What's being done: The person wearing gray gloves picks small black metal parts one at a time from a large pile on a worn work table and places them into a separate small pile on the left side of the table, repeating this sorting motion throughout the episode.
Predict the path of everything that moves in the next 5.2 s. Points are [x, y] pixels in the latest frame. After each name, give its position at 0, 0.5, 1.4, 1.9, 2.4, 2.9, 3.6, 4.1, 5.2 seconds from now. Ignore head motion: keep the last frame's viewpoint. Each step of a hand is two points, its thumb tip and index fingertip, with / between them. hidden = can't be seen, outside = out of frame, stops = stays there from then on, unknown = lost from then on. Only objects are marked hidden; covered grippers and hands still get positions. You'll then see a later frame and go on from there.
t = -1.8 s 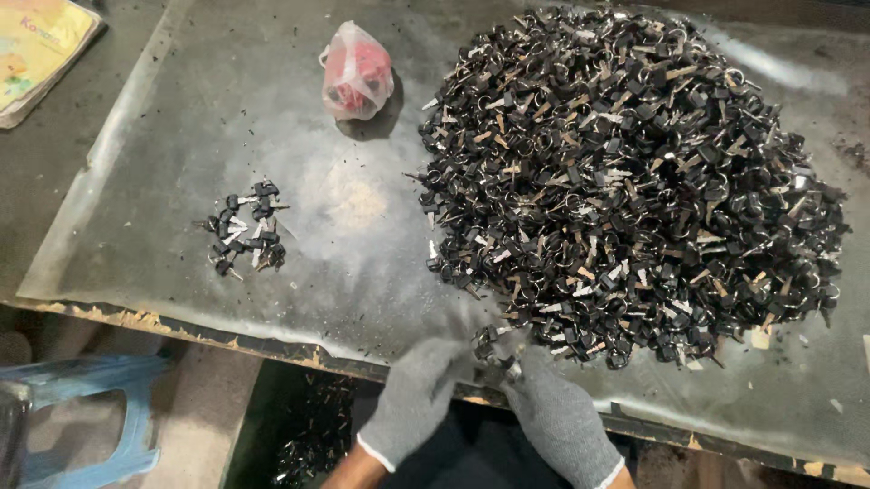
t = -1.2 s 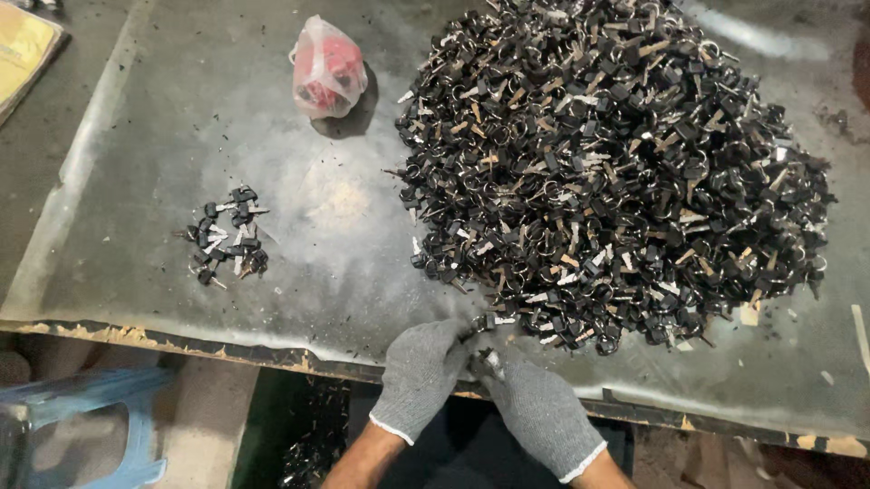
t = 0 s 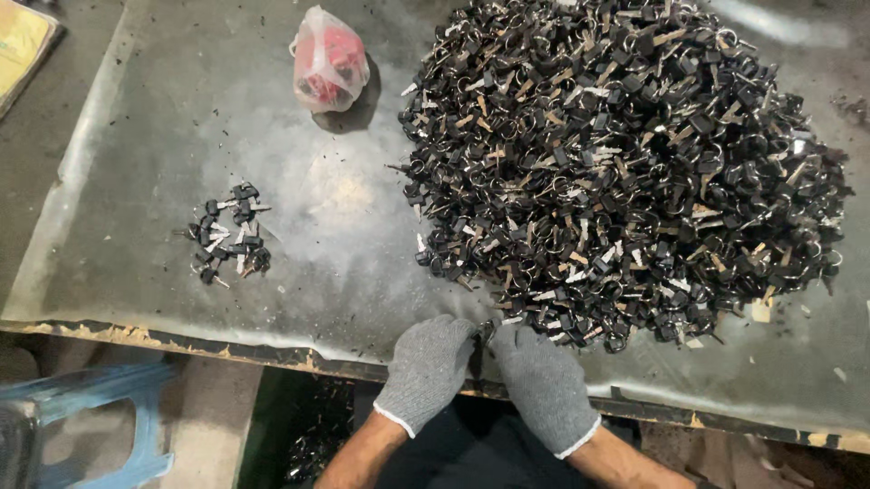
black-headed keys on a ring: [488, 330] [485, 330] [483, 324] [483, 325] [486, 340] [484, 338] [302, 286] [237, 279] [237, 279]
black-headed keys on a ring: hidden hidden hidden hidden hidden hidden [454, 274] [479, 324] [485, 325]
left hand: [466, 346]/[471, 332] [466, 347]/[469, 333] [467, 349]/[471, 333] [464, 357]/[477, 330] [467, 358]/[462, 352] [470, 365]/[461, 366] [469, 285]/[442, 267] [471, 349]/[462, 328] [469, 353]/[472, 341]
right hand: [509, 354]/[511, 339] [493, 359]/[505, 343] [493, 352]/[502, 305] [496, 358]/[504, 353] [503, 379]/[503, 365] [507, 360]/[508, 348] [484, 362]/[485, 333] [493, 375]/[499, 310] [500, 359]/[507, 346]

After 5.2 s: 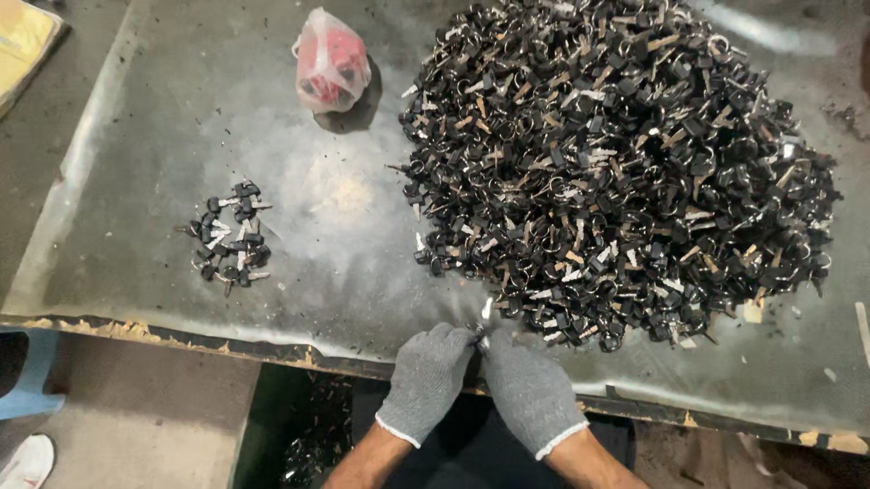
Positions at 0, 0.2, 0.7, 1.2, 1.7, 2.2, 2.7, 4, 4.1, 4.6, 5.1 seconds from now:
small silver lock cylinder: [484, 342] [485, 339] [483, 343] [485, 351] [499, 360] [480, 334] hidden [481, 331] [483, 327] [493, 319] [479, 348]
black-headed keys on a ring: hidden hidden hidden hidden hidden [483, 319] [484, 319] [484, 317] [478, 314] [479, 316] [466, 333]
left hand: [466, 352]/[469, 340] [462, 347]/[461, 327] [462, 357]/[464, 338] [466, 367]/[454, 365] [482, 348]/[488, 323] [464, 340]/[464, 330] [466, 339]/[463, 328] [460, 343]/[466, 323] [457, 340]/[460, 316] [462, 347]/[459, 323] [464, 357]/[457, 357]
right hand: [497, 359]/[504, 346] [486, 362]/[497, 321] [489, 359]/[495, 306] [487, 379]/[494, 368] [500, 380]/[516, 351] [490, 355]/[509, 330] [499, 346]/[506, 337] [489, 346]/[503, 320] [488, 349]/[501, 325] [495, 340]/[510, 323] [484, 364]/[490, 343]

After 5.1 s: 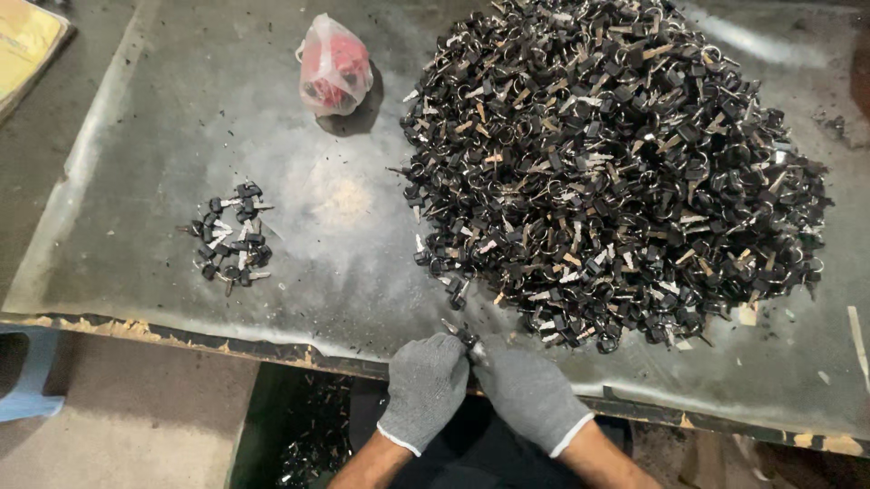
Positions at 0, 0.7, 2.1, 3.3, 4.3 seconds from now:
small silver lock cylinder: [477, 350] [492, 345] [510, 323] [489, 345] hidden
black-headed keys on a ring: [465, 336] [407, 297] [285, 264] stops
black-headed keys on a ring: [455, 292] [455, 292] [488, 315] [480, 325] [485, 328]
left hand: [462, 359]/[455, 359] [413, 326]/[403, 314] [473, 336]/[489, 311] [463, 352]/[466, 340] [469, 345]/[468, 340]
right hand: [482, 366]/[488, 346] [484, 363]/[491, 299] [517, 365]/[528, 356] [486, 367]/[499, 317] [510, 355]/[515, 334]

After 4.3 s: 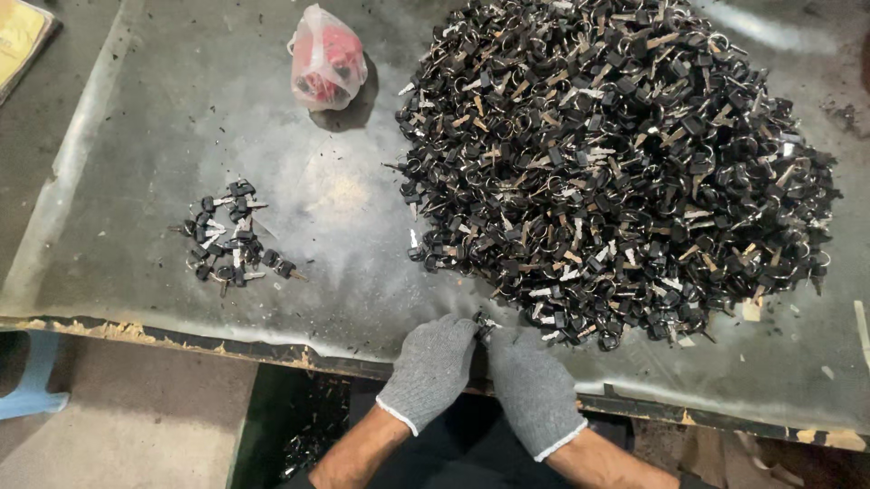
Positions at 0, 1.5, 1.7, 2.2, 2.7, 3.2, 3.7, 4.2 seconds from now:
small silver lock cylinder: hidden [490, 326] [487, 349] [483, 351] [494, 337] [488, 351] [484, 351] [481, 361]
left hand: [468, 342]/[467, 337] [460, 348]/[456, 315] [462, 352]/[461, 342] [468, 358]/[463, 356] [469, 353]/[462, 354] [471, 365]/[464, 365] [473, 363]/[466, 363] [481, 337]/[484, 315]
right hand: [510, 351]/[515, 330] [485, 344]/[493, 315] [493, 370]/[500, 310] [498, 365]/[503, 354] [494, 362]/[497, 304] [493, 366]/[502, 340] [493, 370]/[500, 331] [478, 381]/[490, 356]

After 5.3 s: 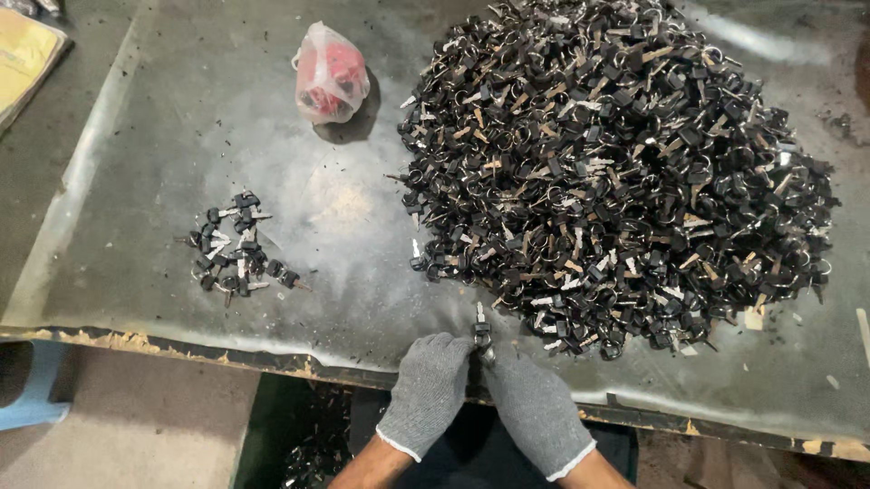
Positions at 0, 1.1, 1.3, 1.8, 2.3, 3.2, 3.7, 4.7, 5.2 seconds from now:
black-headed keys on a ring: [481, 330] [474, 335] [487, 355] [478, 348] [362, 299] [254, 288] stops
left hand: [460, 363]/[468, 344] [458, 362]/[453, 333] [466, 363]/[456, 365] [466, 374]/[459, 377] [400, 324]/[396, 307] [471, 351]/[459, 320] [466, 344]/[464, 341] [466, 352]/[469, 342] [463, 355]/[467, 336]
right hand: [489, 372]/[497, 351] [485, 361]/[489, 309] [494, 382]/[503, 362] [491, 381]/[495, 341] [494, 375]/[500, 321] [492, 380]/[498, 318] [503, 346]/[506, 327] [497, 362]/[512, 330] [493, 366]/[500, 319]

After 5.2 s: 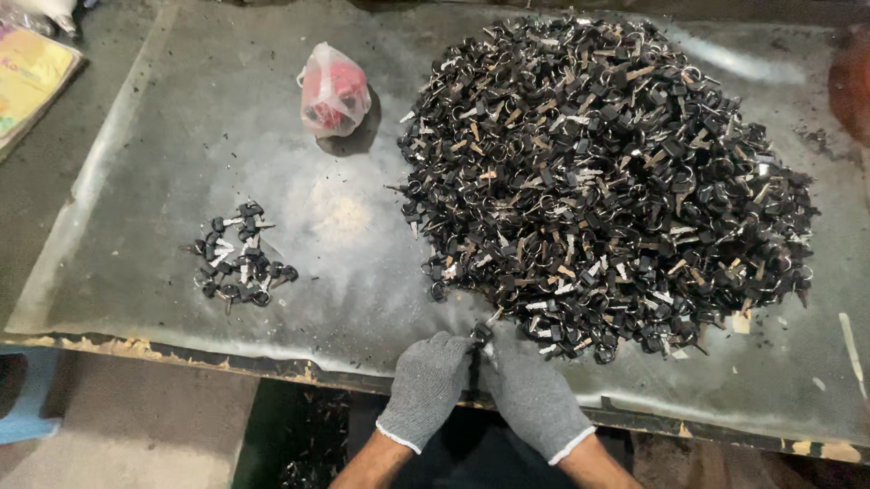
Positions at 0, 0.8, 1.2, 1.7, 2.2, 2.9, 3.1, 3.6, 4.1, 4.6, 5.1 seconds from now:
small silver lock cylinder: [488, 349] [493, 343] [481, 366] [495, 354] [504, 355] [481, 359] [482, 358] [481, 356] [490, 353] [486, 345] [477, 367]
black-headed keys on a ring: [483, 333] [476, 336] [472, 350] [477, 347] hidden hidden hidden hidden hidden hidden hidden
left hand: [461, 362]/[465, 343] [462, 363]/[452, 335] [464, 373]/[455, 373] [474, 379]/[455, 381] [465, 355]/[465, 322] [461, 364]/[462, 352] [463, 363]/[464, 350] [465, 367]/[468, 356] [455, 366]/[452, 325] [457, 367]/[458, 345] [463, 377]/[457, 375]
right hand: [491, 373]/[498, 327] [489, 360]/[499, 320] [493, 379]/[498, 359] [491, 372]/[489, 313] [508, 382]/[521, 367] [481, 376]/[492, 358] [489, 378]/[493, 324] [488, 363]/[499, 328] [492, 373]/[500, 335] [487, 363]/[496, 324] [475, 372]/[478, 362]

